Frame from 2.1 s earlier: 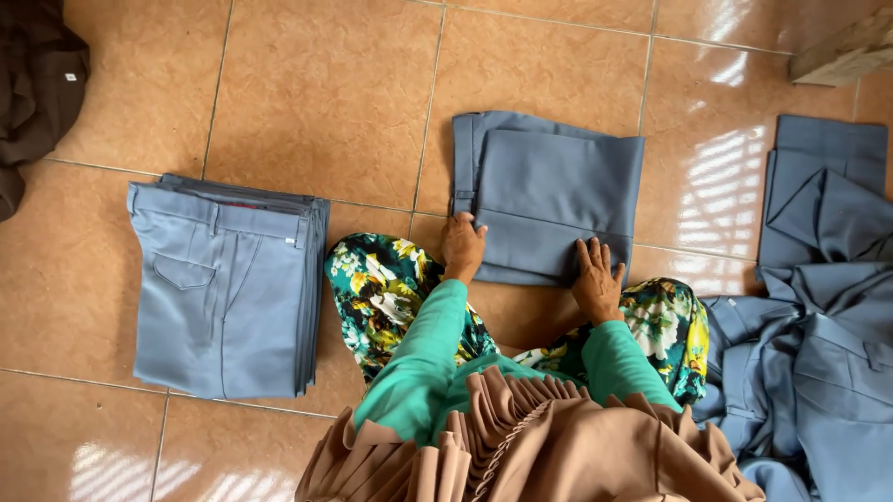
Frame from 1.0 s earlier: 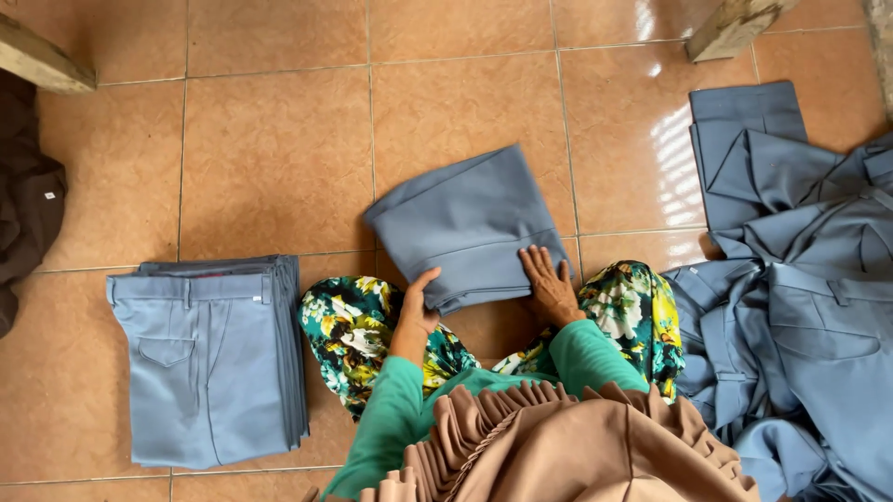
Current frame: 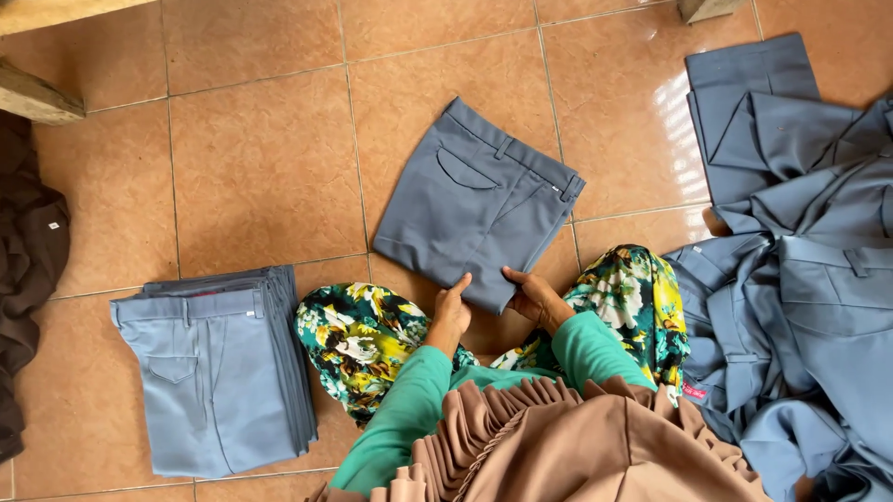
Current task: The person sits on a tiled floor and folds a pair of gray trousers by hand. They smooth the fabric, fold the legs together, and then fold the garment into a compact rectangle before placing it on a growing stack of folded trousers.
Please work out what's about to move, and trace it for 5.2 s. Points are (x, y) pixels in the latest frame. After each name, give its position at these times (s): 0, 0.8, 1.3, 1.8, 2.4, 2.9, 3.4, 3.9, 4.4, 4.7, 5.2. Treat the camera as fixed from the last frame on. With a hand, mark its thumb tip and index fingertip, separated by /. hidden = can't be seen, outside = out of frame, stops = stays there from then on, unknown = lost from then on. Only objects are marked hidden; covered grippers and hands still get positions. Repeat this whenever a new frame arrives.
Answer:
gray trousers: (477, 204) (418, 216) (164, 371) (211, 367) (212, 370) (198, 377) stops
left hand: (475, 267)/(465, 271) (353, 275)/(355, 252) (206, 452)/(169, 457) (242, 441)/(207, 463) (286, 443)/(272, 453) (228, 434)/(184, 447) (253, 330)/(214, 327) (299, 264)/(270, 250) (402, 226)/(382, 205) (492, 221)/(480, 196) (711, 278)/(721, 249)
right hand: (505, 263)/(499, 271) (476, 123)/(477, 111) (206, 274)/(234, 239) (247, 307)/(264, 257) (258, 279)/(260, 269) (240, 282)/(215, 257) (269, 317)/(235, 294) (327, 258)/(305, 227) (424, 227)/(426, 188) (511, 223)/(528, 187) (716, 265)/(762, 246)

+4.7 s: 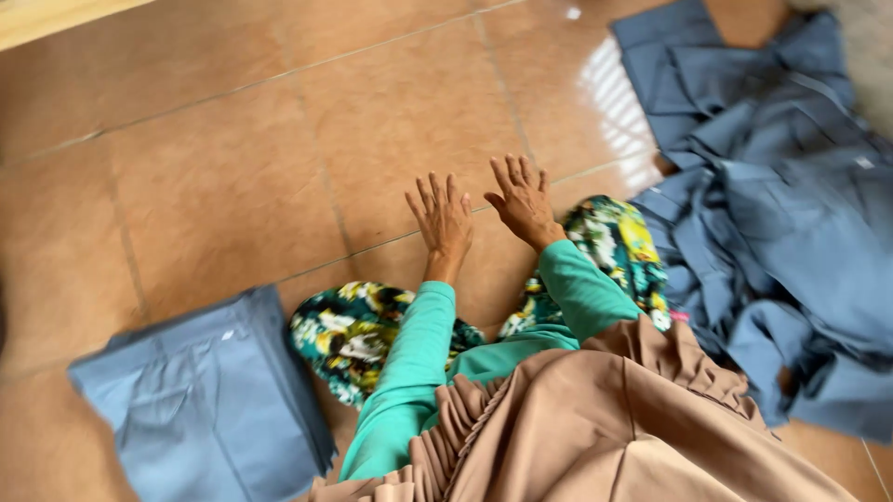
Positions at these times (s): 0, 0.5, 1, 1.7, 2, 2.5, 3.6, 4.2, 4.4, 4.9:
gray trousers: (809, 237) (809, 237) (850, 252) (777, 259) (794, 261) (806, 246) (694, 80) (495, 152) (452, 156) (414, 178)
left hand: (469, 196)/(452, 176) (671, 209)/(674, 183) (697, 224)/(693, 208) (647, 160)/(680, 116) (678, 167)/(675, 166) (689, 150)/(765, 100) (506, 41)/(521, 43) (318, 255)/(318, 232) (285, 270)/(271, 254) (366, 213)/(374, 226)
right hand: (486, 195)/(495, 159) (672, 198)/(706, 173) (755, 215)/(760, 198) (709, 182)/(740, 155) (733, 161)/(729, 155) (747, 163)/(729, 157) (750, 101)/(754, 87) (498, 195)/(494, 190) (444, 215)/(443, 212) (425, 231)/(425, 229)

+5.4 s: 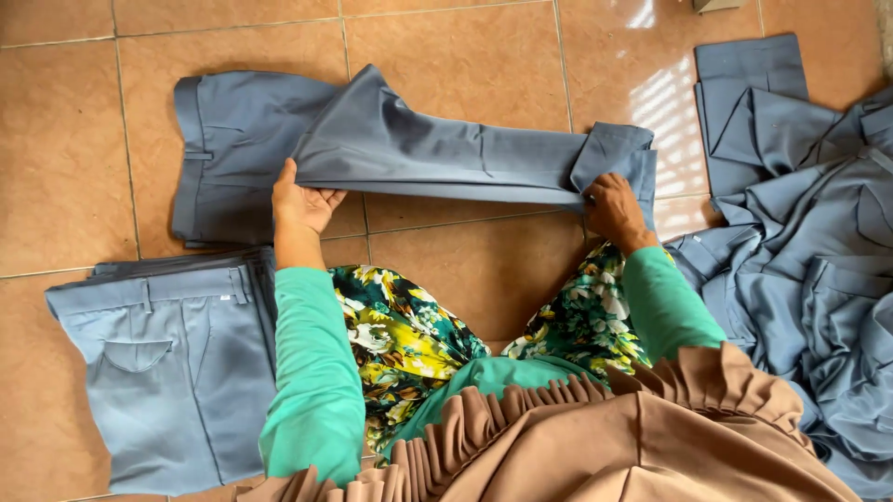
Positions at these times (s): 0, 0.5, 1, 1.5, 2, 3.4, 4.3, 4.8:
gray trousers: (412, 153) (411, 169) (416, 168) (428, 169) (429, 174) (431, 177) (482, 166) (422, 172)
left hand: (283, 157)/(318, 164) (317, 199)/(319, 214) (376, 212)/(365, 231) (419, 220)/(418, 209) (422, 249)/(422, 246) (468, 209)/(464, 205) (519, 193)/(523, 193) (434, 203)/(423, 197)
right hand: (585, 204)/(584, 199) (548, 221)/(542, 216) (553, 225)/(555, 216) (596, 177)/(596, 176) (635, 231)/(641, 230) (633, 214)/(668, 213) (702, 84)/(752, 28) (582, 181)/(597, 164)

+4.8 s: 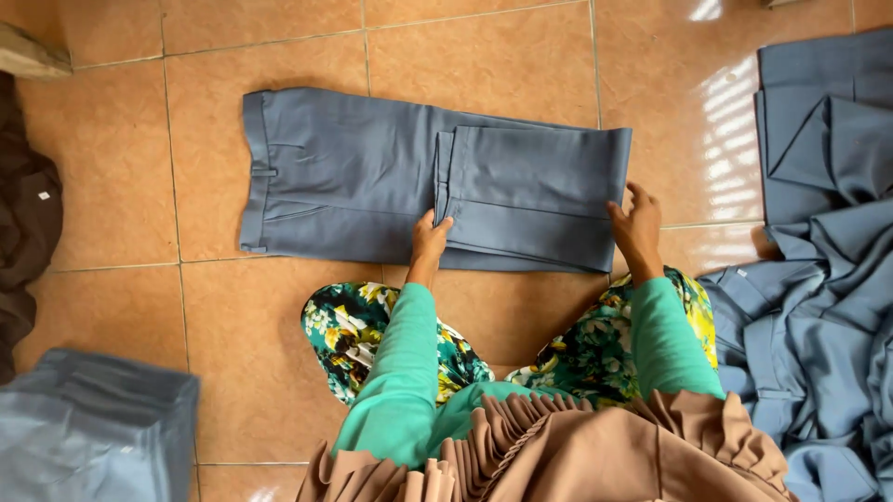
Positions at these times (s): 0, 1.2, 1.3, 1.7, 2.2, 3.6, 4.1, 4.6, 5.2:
gray trousers: (440, 184) (466, 193) (466, 199) (472, 196) (486, 194) (423, 206) (488, 182) (463, 209) (224, 286)
left hand: (452, 215)/(443, 207) (559, 289)/(548, 273) (561, 282)/(552, 282) (514, 308)/(518, 305) (419, 231)/(409, 228) (477, 200)/(461, 176) (484, 249)/(473, 261) (448, 262)/(432, 258) (198, 356)/(200, 340)
right hand: (607, 201)/(626, 183) (497, 194)/(507, 173) (448, 223)/(452, 196) (493, 272)/(497, 236) (521, 266)/(521, 228) (484, 268)/(495, 247) (520, 255)/(523, 242) (562, 184)/(563, 194) (265, 172)/(272, 148)

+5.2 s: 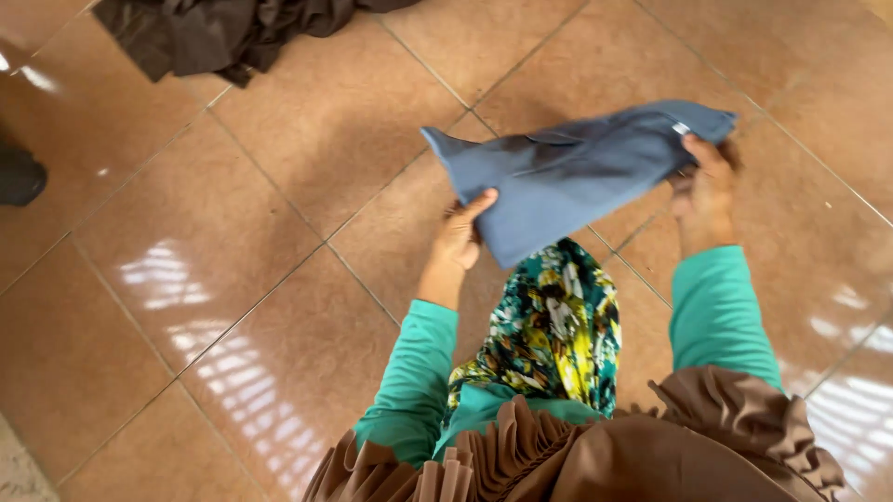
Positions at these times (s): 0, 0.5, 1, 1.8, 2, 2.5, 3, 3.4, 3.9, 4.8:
gray trousers: (572, 174) (436, 190) (436, 182) stops
left hand: (498, 195)/(488, 182) (409, 273)/(383, 265) (421, 246)/(393, 223) (545, 214)/(537, 175) (594, 221)/(593, 182) (641, 248)/(648, 210) (759, 378)/(783, 350) outside outside (875, 355)/(823, 304)
right hand: (683, 138)/(700, 129) (540, 192)/(553, 191) (531, 195)/(544, 174) (567, 218)/(586, 187) (612, 238)/(639, 212) (675, 273)/(707, 256) (803, 416)/(840, 421) outside outside outside

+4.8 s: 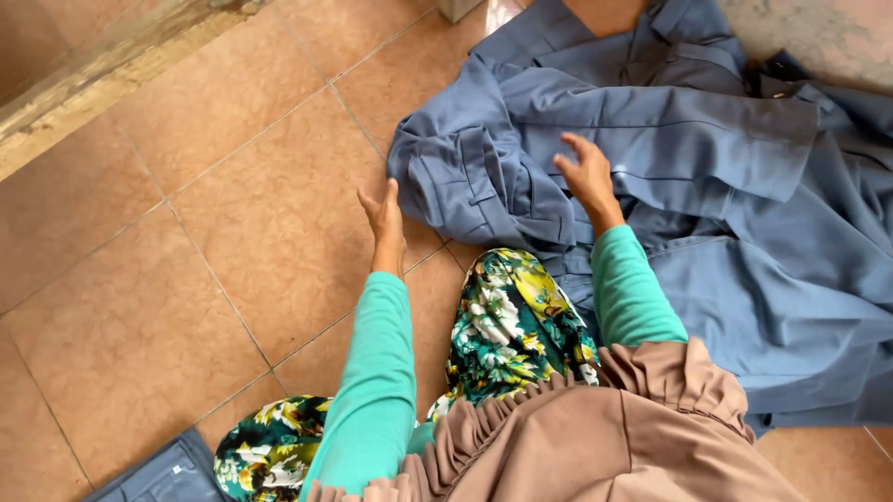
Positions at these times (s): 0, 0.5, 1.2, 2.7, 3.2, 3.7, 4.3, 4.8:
gray trousers: (600, 146) (576, 151) (509, 142) (401, 238) (411, 240) (389, 248) (386, 253) (297, 296)
left hand: (398, 175)/(362, 187) (436, 211)/(425, 218) (400, 268)/(369, 262) (264, 375)/(280, 377) (295, 355)/(251, 374) (259, 366)/(251, 406) (298, 350)/(309, 368) (230, 384)/(206, 398)
right hand: (551, 157)/(559, 134) (521, 184)/(516, 159) (412, 210)/(403, 194) (338, 338)/(320, 333) (337, 349)/(327, 342) (368, 322)/(361, 330) (377, 340)/(367, 337) (406, 312)/(394, 304)

